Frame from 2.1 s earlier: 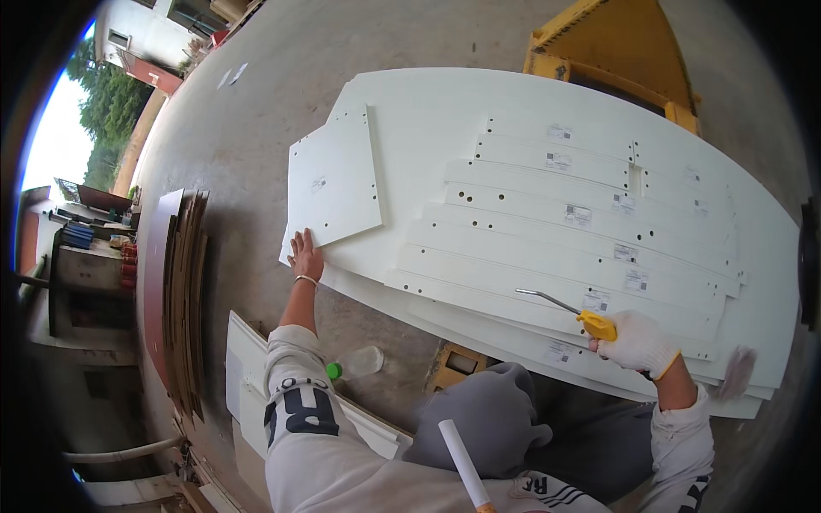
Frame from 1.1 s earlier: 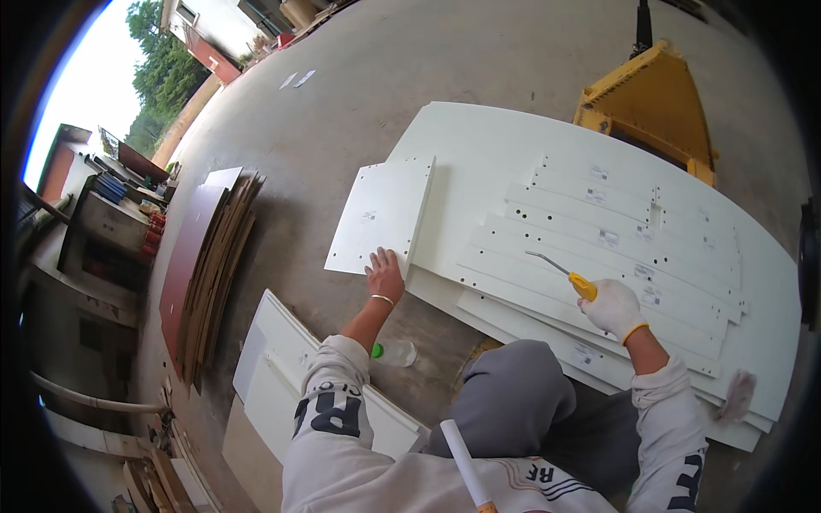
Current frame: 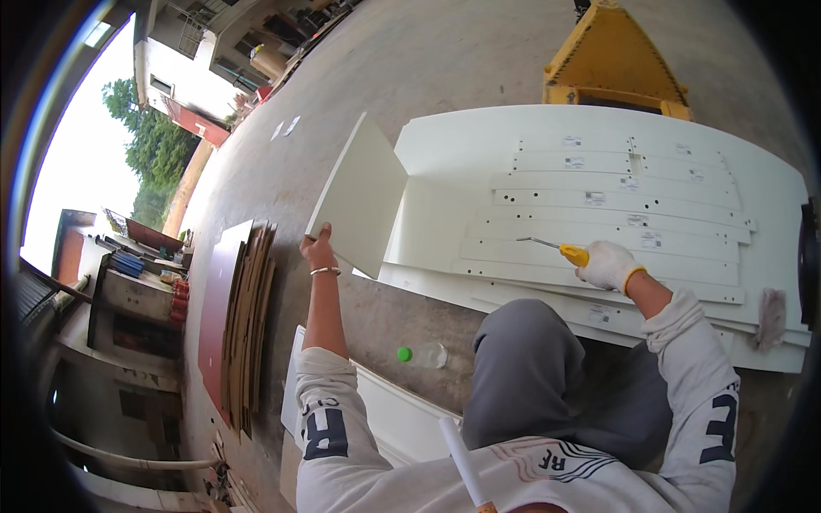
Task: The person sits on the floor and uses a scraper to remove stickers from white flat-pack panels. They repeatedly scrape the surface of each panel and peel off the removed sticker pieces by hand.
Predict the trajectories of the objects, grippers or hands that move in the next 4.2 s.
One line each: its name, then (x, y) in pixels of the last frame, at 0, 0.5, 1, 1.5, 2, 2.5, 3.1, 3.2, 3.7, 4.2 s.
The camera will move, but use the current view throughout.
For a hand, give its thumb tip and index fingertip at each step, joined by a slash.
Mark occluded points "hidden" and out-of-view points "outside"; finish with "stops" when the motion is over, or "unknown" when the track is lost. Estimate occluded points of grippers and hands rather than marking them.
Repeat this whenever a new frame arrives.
square white panel: (359, 195) (364, 189) (374, 158) (398, 161) (411, 205) (422, 212) (424, 221) (418, 224) (407, 231) (412, 230)
yellow air blow gun: (572, 254) (563, 257) (546, 261) (548, 238) (542, 261) (526, 285) (545, 215) (537, 219) (502, 184) (461, 237)
left hand: (331, 225)/(327, 225) (324, 217)/(318, 217) (340, 143)/(333, 148) (383, 149)/(371, 144) (405, 268)/(407, 238) (424, 285)/(423, 252) (431, 273)/(434, 276) (423, 271)/(428, 272) (422, 275)/(417, 272) (420, 273)/(428, 267)
right hand: (582, 271)/(592, 268) (574, 273)/(585, 271) (562, 265)/(573, 263) (559, 254)/(569, 252) (555, 277)/(565, 272) (544, 292)/(551, 290) (551, 230)/(559, 228) (548, 231)/(555, 229) (515, 197)/(522, 196) (479, 252)/(487, 251)

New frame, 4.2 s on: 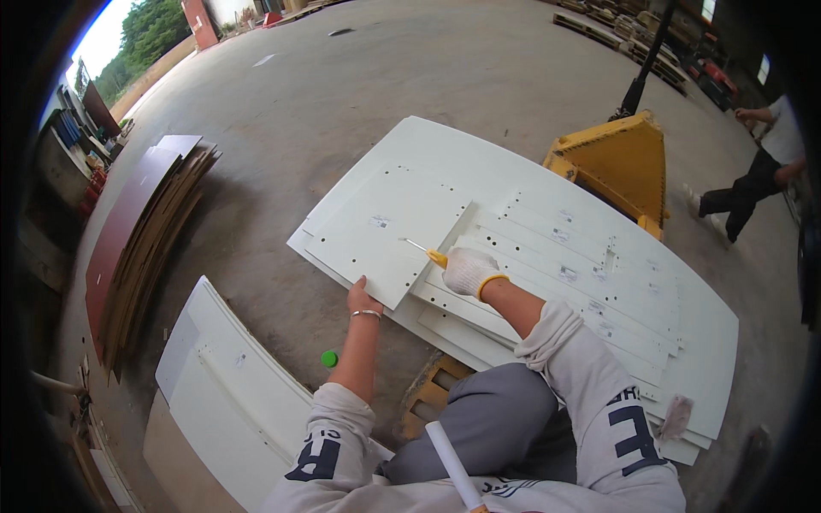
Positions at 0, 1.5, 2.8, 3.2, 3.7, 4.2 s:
square white panel: (391, 231) (396, 205) (513, 232) stops
yellow air blow gun: (437, 259) (491, 289) (624, 392) (686, 456) (673, 493) outside
left hand: (362, 273)/(370, 270) (406, 267)/(409, 245) (527, 269)/(518, 263) (528, 305)/(541, 297) (523, 298)/(535, 292) (514, 295)/(528, 289)
right hand: (452, 282)/(455, 283) (502, 310)/(502, 311) (615, 407)/(618, 410) (679, 458)/(676, 465) (667, 506)/(665, 509) outside

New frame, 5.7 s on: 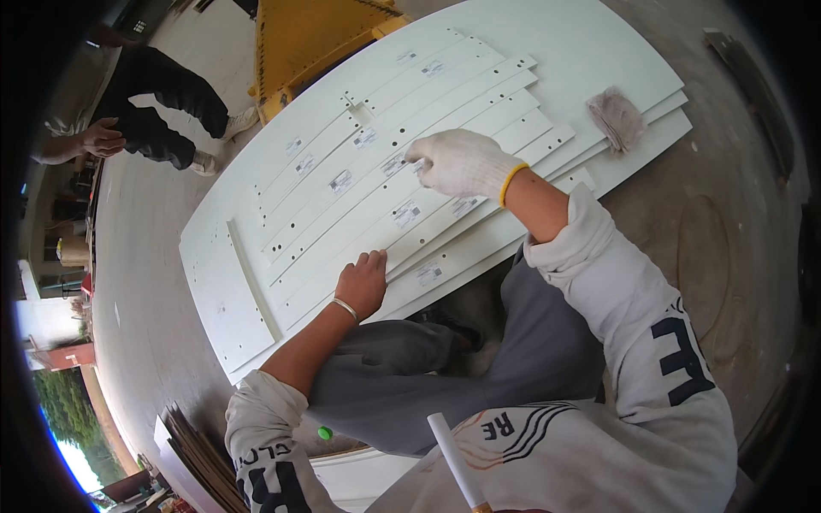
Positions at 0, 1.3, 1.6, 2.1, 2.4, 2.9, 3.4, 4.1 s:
long narrow white panel strip: (430, 231) (408, 247) (402, 238) (383, 243) (382, 243) (363, 251) (362, 242) (354, 248)
left hand: (383, 284)/(380, 253) (382, 273)/(373, 247) (364, 274)/(353, 253) (335, 253)/(333, 259) (327, 252)/(324, 261) (308, 251)/(304, 255) (314, 247)/(309, 241) (321, 274)/(313, 250)
right hand: (427, 174)/(416, 167) (467, 208)/(463, 203) (477, 203)/(474, 194) (448, 214)/(448, 208) (443, 209)/(446, 206) (458, 218)/(458, 209) (456, 202)/(456, 198) (454, 206)/(454, 205)

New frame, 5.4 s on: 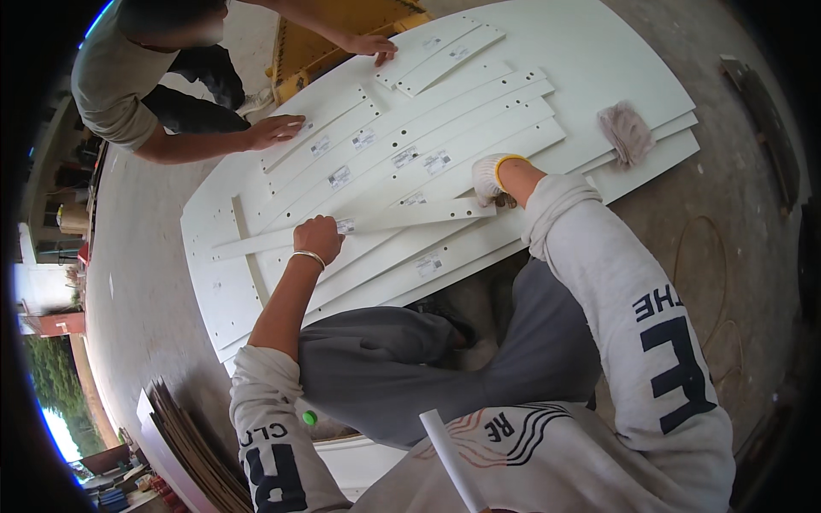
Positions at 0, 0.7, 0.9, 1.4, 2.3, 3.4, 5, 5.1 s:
long narrow white panel strip: (353, 224) (336, 230) (331, 233) (335, 229) (349, 223) (245, 111) (370, 208) (367, 211)
teal scraper: hidden hidden hidden hidden (632, 283) (635, 161) (364, 213) (359, 215)
left hand: (341, 238)/(328, 233) (372, 271)/(356, 226) (384, 280)/(363, 231) (410, 286)/(404, 237) (335, 244)/(337, 216) (113, 94)/(119, 109) (477, 209)/(472, 188) (477, 208)/(471, 187)
right hand: (485, 206)/(497, 200) (474, 202)/(472, 207) (469, 206)/(463, 205) (562, 145)/(551, 132) (622, 292)/(632, 287) (629, 167)/(624, 148) (390, 217)/(365, 208) (386, 217)/(361, 208)

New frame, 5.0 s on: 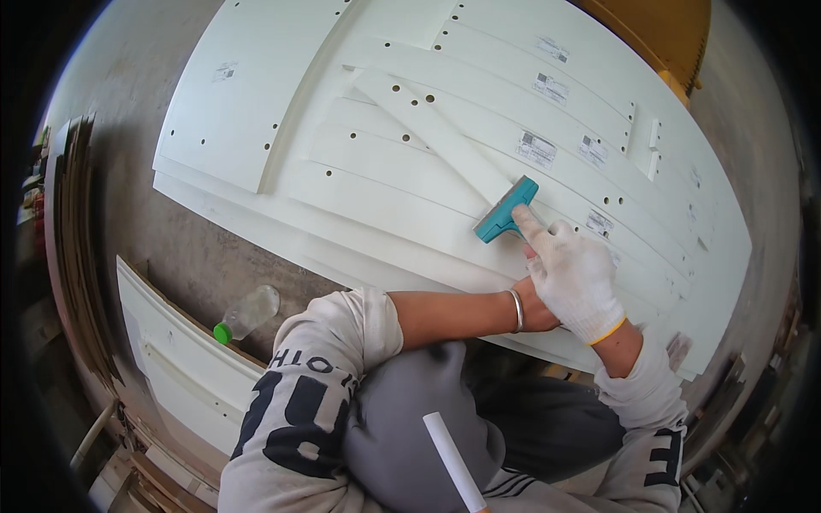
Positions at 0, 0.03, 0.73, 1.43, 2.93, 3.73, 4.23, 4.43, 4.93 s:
long narrow white panel strip: (494, 183) (486, 181) (519, 200) (522, 208) (521, 205) (515, 218) (488, 194) (475, 173) (483, 170)
teal scraper: (509, 212) (501, 206) (380, 84) (380, 85) (328, 70) (576, 257) (501, 206) (465, 163) (489, 187)
left hand: (574, 313)/(589, 292) (575, 312)/(590, 291) (573, 302)/(574, 297) (575, 304)/(597, 283) (571, 305)/(587, 293) (495, 293)/(521, 284) (552, 308)/(573, 289) (551, 291)/(570, 269) (562, 306)/(587, 284)
right hand: (530, 253)/(517, 210) (527, 248)/(513, 205) (411, 95)/(395, 78) (412, 97)/(394, 77) (365, 84)/(343, 62) (590, 295)/(591, 250) (522, 246)/(515, 208) (488, 201)/(482, 168) (514, 219)/(506, 186)

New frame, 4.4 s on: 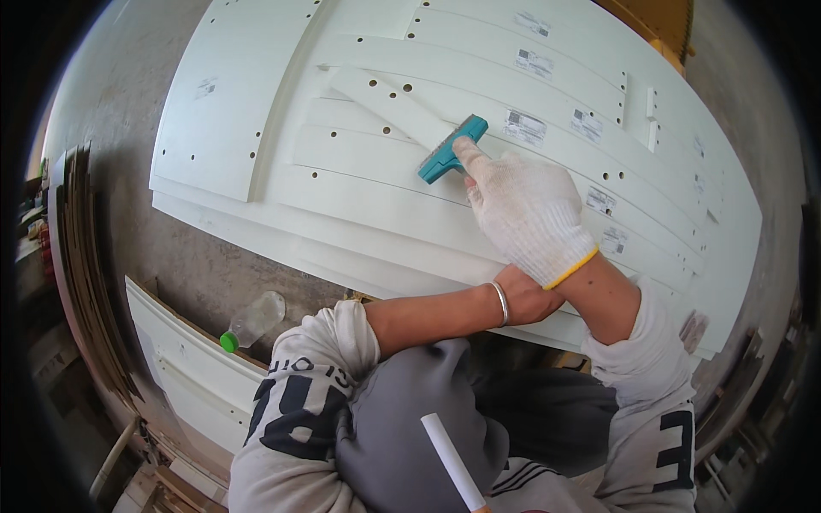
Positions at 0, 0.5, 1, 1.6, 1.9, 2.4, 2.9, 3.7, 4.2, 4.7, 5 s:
long narrow white panel strip: (472, 160) (478, 157) (448, 137) (469, 150) (513, 190) (502, 187) (511, 198) (494, 189) (500, 186) (520, 206) (512, 191)
teal scraper: (455, 150) (482, 173) (459, 152) (435, 123) (450, 103) (405, 114) (513, 171) (516, 201) (517, 199) (406, 101) (361, 74)
left hand: (559, 276)/(577, 252) (570, 292)/(595, 267) (565, 286)/(582, 266) (561, 292)/(567, 280) (571, 282)/(583, 259) (568, 289)/(580, 274) (562, 291)/(584, 262) (558, 298)/(572, 280) (559, 296)/(581, 277) (565, 291)/(577, 274) (570, 293)/(585, 267)
right hand: (482, 187)/(474, 153) (510, 204)/(501, 170) (483, 171)/(474, 141) (461, 152)/(452, 123) (482, 130)/(471, 99) (433, 137)/(422, 112) (547, 197)/(529, 162) (545, 242)/(531, 200) (549, 236)/(532, 196) (434, 121)/(419, 101) (394, 83)/(384, 74)

